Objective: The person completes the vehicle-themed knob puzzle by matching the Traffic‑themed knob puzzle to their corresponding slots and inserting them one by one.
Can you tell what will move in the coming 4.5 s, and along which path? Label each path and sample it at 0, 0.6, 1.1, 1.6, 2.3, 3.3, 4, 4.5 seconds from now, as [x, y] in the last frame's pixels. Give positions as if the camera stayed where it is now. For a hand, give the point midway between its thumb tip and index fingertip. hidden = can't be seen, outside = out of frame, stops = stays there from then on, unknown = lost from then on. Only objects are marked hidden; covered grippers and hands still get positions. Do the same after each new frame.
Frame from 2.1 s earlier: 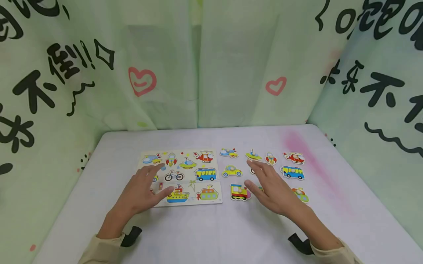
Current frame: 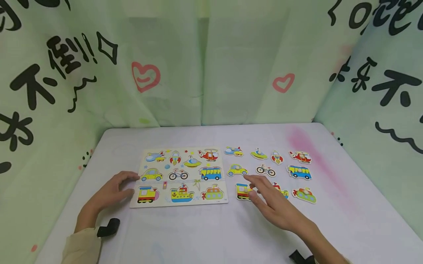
right hand: [250, 184] [249, 177] [246, 164] [244, 157] [239, 153] [237, 149] stops

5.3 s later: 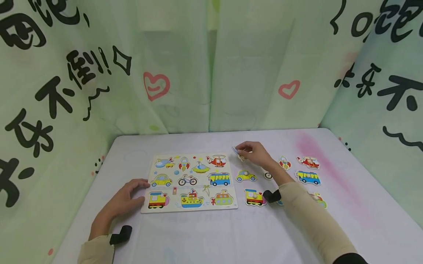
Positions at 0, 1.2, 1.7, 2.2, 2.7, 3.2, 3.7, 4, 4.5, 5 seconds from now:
blue and yellow airplane puzzle piece: [238, 154] [215, 153] [201, 151] [188, 150] [182, 154] [173, 158] [166, 158] [163, 160] stops
right hand: [242, 150] [220, 150] [206, 147] [194, 146] [187, 147] [177, 152] [172, 154] [170, 155] [170, 159] [169, 160]

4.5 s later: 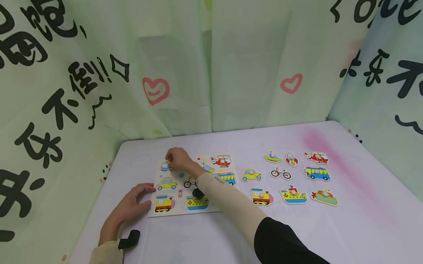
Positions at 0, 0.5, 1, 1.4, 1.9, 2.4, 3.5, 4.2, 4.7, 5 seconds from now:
right hand: [175, 161] [173, 163] [174, 160] [178, 154] [184, 157] [198, 155] [224, 156] [241, 156] [253, 157] [261, 159]

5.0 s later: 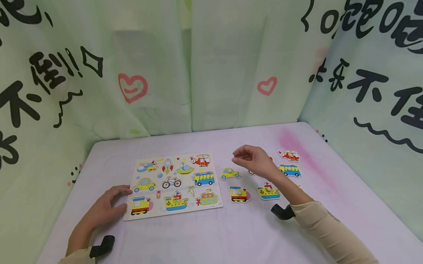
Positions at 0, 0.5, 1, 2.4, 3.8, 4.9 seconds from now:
red-finned rocket puzzle piece: hidden hidden hidden [267, 158] [266, 158] [241, 157]
right hand: [239, 158] [249, 159] [260, 159] [270, 155] [269, 154] [245, 153]

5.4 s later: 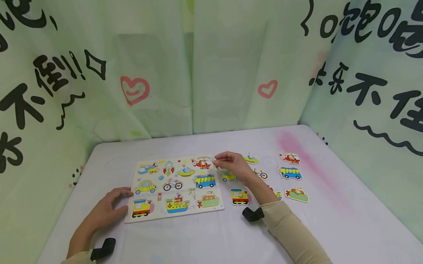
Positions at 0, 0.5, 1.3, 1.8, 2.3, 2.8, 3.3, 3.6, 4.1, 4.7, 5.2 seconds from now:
red-finned rocket puzzle piece: [215, 163] [189, 166] [178, 167] [173, 167] [170, 168] stops
right hand: [221, 159] [196, 163] [186, 163] [181, 163] [177, 164] [176, 164] [174, 165] [173, 165] [173, 165] [177, 163] [187, 161]

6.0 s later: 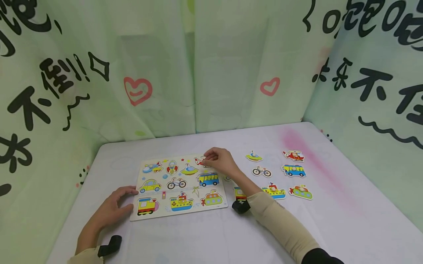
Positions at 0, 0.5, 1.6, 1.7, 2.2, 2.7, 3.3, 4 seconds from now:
right hand: [210, 158] [225, 155] [247, 157] [248, 157] [256, 155] stops

